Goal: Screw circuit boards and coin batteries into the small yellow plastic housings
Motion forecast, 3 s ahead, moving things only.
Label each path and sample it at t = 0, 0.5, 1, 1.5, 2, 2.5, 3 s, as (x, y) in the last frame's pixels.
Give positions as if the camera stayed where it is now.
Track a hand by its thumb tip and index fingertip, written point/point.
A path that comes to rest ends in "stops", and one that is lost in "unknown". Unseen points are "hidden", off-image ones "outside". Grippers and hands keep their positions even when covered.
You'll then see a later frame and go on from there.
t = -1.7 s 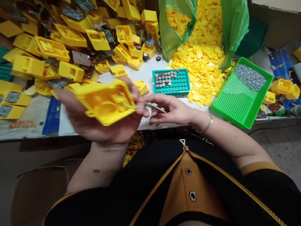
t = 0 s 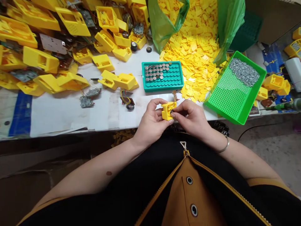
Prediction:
small yellow plastic housing: (168, 111) (165, 118) (161, 114) (161, 112) (162, 113) (161, 113) (164, 115)
small wired circuit board: (174, 96) (178, 107) (171, 105) (167, 115) (167, 114) (165, 113) (190, 112)
small round black speaker: (173, 113) (169, 121) hidden hidden hidden hidden (168, 116)
left hand: (177, 121)/(164, 104) (174, 122)/(165, 110) (171, 116)/(166, 106) (166, 115)/(166, 103) (165, 119)/(169, 104) (170, 121)/(169, 106) (168, 127)/(170, 106)
right hand: (171, 114)/(173, 114) (181, 103)/(179, 93) (176, 109)/(170, 104) (174, 117)/(163, 111) (172, 114)/(161, 104) (169, 115)/(165, 112) (175, 123)/(165, 122)

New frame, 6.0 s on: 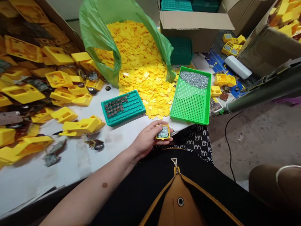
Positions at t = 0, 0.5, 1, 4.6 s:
small yellow plastic housing: (163, 132) (169, 127) (169, 126) (146, 136)
small wired circuit board: (163, 132) (169, 127) (169, 126) hidden
electric screwdriver: (266, 91) (269, 86) (247, 75) (221, 118)
left hand: (165, 125)/(166, 124) (173, 121)/(173, 121) (173, 119)/(173, 121) (148, 140)/(149, 132)

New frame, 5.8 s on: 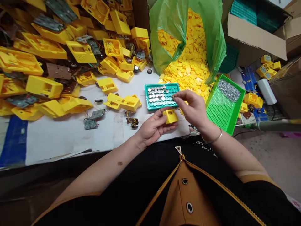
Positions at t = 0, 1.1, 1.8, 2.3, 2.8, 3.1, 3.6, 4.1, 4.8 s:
small yellow plastic housing: (170, 117) (172, 117) (173, 118) (175, 118) (170, 118) (171, 120) (172, 120) (172, 119) (176, 123)
flat yellow battery cover: hidden hidden hidden hidden (191, 115) (187, 115) (186, 117) (181, 120) (177, 122)
left hand: (168, 116)/(170, 109) (169, 115)/(172, 108) (172, 118)/(174, 111) (181, 120)/(178, 111) (176, 117)/(175, 115) (176, 117)/(177, 116) (175, 117)/(177, 116) (177, 119)/(176, 117) (184, 133)/(180, 120)
right hand: (173, 97)/(171, 97) (169, 90)/(168, 92) (172, 117)/(177, 115) (188, 102)/(188, 105) (189, 114)/(191, 114) (188, 117)/(187, 115) (186, 118)/(185, 113) (185, 119)/(182, 120) (178, 123)/(180, 111)

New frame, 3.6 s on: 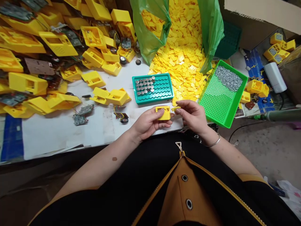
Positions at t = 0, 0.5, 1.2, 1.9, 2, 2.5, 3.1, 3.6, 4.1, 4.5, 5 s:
small yellow plastic housing: (163, 113) (162, 113) (167, 117) (177, 118) (189, 120) (189, 121) (189, 117) stops
electric screwdriver: (285, 116) (285, 116) (285, 116) (285, 116) outside outside outside (298, 57) (290, 59) (296, 104) (284, 114)
flat yellow battery cover: (176, 109) (172, 113) (168, 116) hidden hidden hidden hidden hidden hidden hidden hidden
left hand: (166, 110)/(169, 109) (167, 112)/(168, 110) (175, 127)/(171, 114) (185, 113)/(181, 116) (195, 116)/(192, 117) (198, 118)/(192, 121) (198, 113)/(192, 117) (196, 111)/(190, 116) (194, 111)/(190, 114) (191, 107)/(191, 112) (192, 107)/(192, 112)
right hand: (175, 110)/(176, 105) (176, 112)/(172, 113) (169, 117)/(172, 104) outside outside (300, 126)/outside (254, 88)/(255, 75) (246, 69)/(241, 66) (238, 73)/(234, 69) (273, 113)/(264, 101) (236, 121)/(238, 104)

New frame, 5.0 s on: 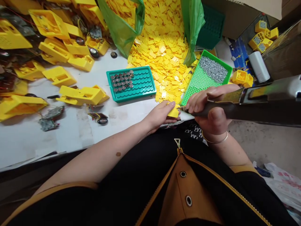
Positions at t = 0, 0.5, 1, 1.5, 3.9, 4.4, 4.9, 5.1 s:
electric screwdriver: (249, 104) (241, 101) (238, 107) (238, 110) hidden hidden hidden hidden
small wired circuit board: hidden hidden hidden hidden (19, 115) outside outside outside
yellow housing with brown wired board: hidden hidden hidden hidden (83, 105) (96, 101) (64, 106) (75, 101)
left hand: (176, 102)/(177, 107) (177, 103)/(177, 108) (177, 102)/(178, 107) (176, 101)/(177, 107) outside unknown
right hand: (209, 115)/(212, 96) (212, 111)/(210, 96) (212, 116)/(214, 98) (212, 119)/(214, 101) (128, 119)/(119, 110) (83, 115)/(81, 113) (36, 120)/(23, 103) (52, 111)/(37, 95)

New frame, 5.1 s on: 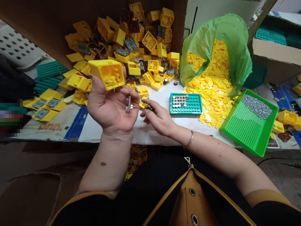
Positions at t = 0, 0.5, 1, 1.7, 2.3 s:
small yellow plastic housing: (108, 73) (89, 69) (176, 126) (180, 134) (186, 136)
small wired circuit board: (129, 104) (118, 103) (182, 137) (192, 129) (199, 131)
small round black speaker: hidden hidden hidden (202, 134) (210, 137)
yellow housing with brown wired board: (149, 107) (154, 110) stops
left hand: (98, 69)/(119, 72) (70, 68)/(103, 61) (177, 133)/(179, 116) (180, 146)/(179, 140) (194, 140)/(185, 130)
right hand: (143, 110)/(139, 100) (174, 122)/(164, 119) (190, 139)/(188, 141) (201, 137)/(200, 133) (216, 135)/(210, 134)

